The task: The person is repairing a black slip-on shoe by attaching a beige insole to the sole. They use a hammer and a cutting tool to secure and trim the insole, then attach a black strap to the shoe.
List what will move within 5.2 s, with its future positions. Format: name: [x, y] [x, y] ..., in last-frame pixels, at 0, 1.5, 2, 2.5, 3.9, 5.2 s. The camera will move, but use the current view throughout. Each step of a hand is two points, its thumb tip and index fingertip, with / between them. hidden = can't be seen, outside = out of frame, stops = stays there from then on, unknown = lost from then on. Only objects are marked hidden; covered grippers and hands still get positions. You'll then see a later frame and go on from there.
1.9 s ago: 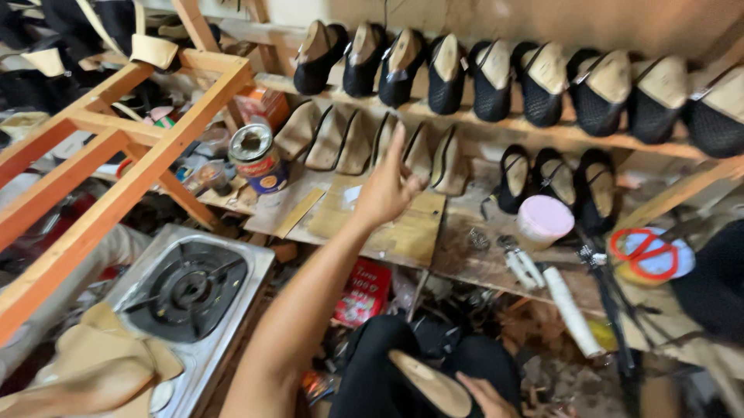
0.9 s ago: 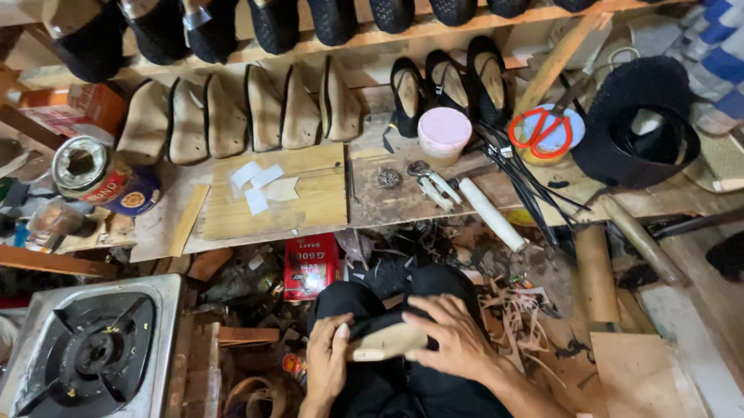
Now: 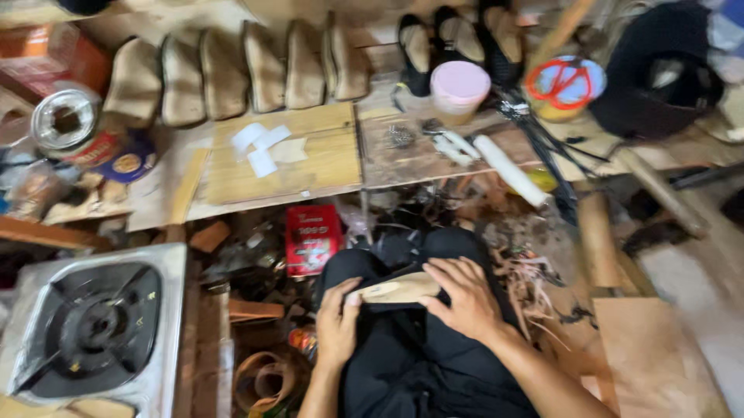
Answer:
black mesh shoe on a wooden last: [398, 288] [399, 274] [380, 284] [406, 295] [398, 298] [401, 302]
left hand: [354, 294]/[355, 280] [360, 274]/[357, 258] [367, 301]/[337, 272] [386, 315]/[359, 278] [373, 323]/[348, 290] [382, 324]/[355, 294]
right hand: [424, 300]/[429, 265] [440, 284]/[447, 259] [420, 273]/[420, 255] [452, 266]/[453, 259] [443, 268]/[443, 262] [443, 259]/[443, 253]

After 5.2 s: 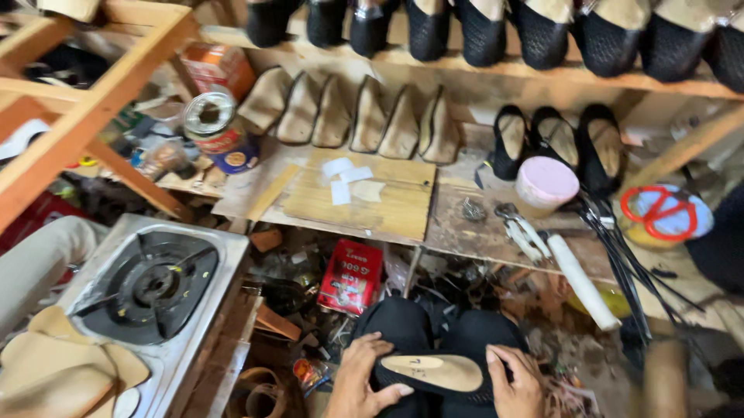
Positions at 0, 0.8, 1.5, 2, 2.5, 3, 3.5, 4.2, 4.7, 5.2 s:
black mesh shoe on a wooden last: [432, 375] [432, 370] [432, 374] [450, 396] outside outside outside outside stops
thin black strap with buckle: hidden hidden hidden hidden hidden [618, 218] [490, 403] outside outside outside
left hand: [406, 391]/[390, 348] [392, 380]/[384, 341] [274, 209]/[264, 198] [429, 415]/[439, 367] outside/[499, 411] outside/[495, 391] [470, 385]/[488, 386] outside outside outside
right hand: [489, 348]/[490, 341] [489, 349]/[490, 342] [490, 352]/[491, 347] [508, 361]/[505, 355] [622, 265]/[637, 255] [648, 251]/[646, 246] outside/[521, 407] outside outside outside

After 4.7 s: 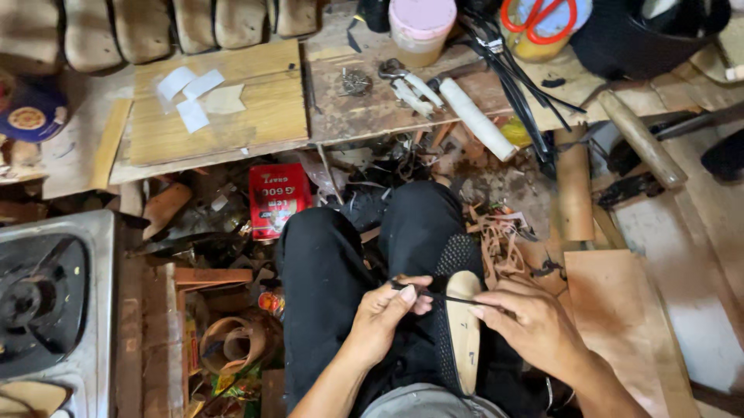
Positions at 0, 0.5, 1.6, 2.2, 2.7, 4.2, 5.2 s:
black mesh shoe on a wooden last: [462, 313] [462, 313] [462, 313] [384, 298] [376, 297] [432, 272] [439, 287]
thin black strap with buckle: [448, 298] [447, 311] [443, 310] [375, 312] [370, 320] [434, 285] [446, 319]
left hand: [412, 289]/[429, 282] [415, 313]/[426, 315] [417, 317]/[413, 329] [372, 298]/[397, 291] [361, 294]/[394, 291] [404, 293]/[404, 300] [410, 319]/[424, 290]
right hand: [480, 310]/[480, 300] [499, 329]/[494, 333] [472, 329]/[467, 332] [430, 320]/[424, 317] [424, 321]/[423, 322] [450, 313]/[448, 269] [475, 342]/[447, 291]

